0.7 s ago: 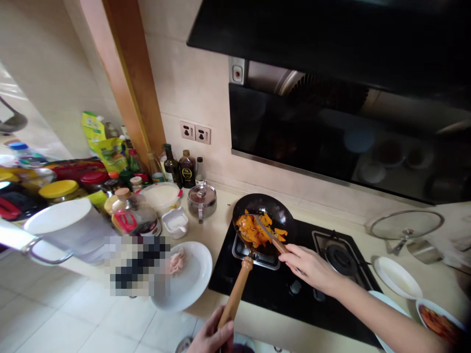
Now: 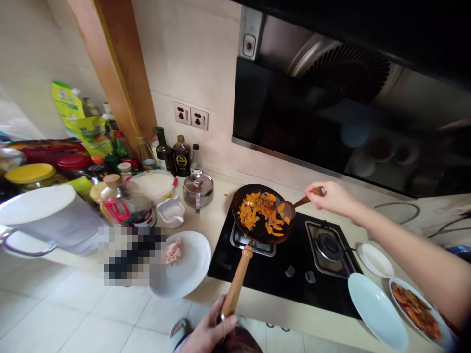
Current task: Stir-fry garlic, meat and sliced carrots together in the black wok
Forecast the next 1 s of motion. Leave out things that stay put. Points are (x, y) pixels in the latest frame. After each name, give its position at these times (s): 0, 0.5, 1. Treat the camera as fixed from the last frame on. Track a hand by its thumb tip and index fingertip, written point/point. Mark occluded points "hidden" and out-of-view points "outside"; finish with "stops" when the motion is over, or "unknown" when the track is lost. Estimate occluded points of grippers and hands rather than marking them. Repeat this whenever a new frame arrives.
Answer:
wooden spatula: (302, 202) (301, 202) (290, 211)
right hand: (309, 194)/(306, 198) (307, 196)/(306, 199) (300, 224)/(294, 222)

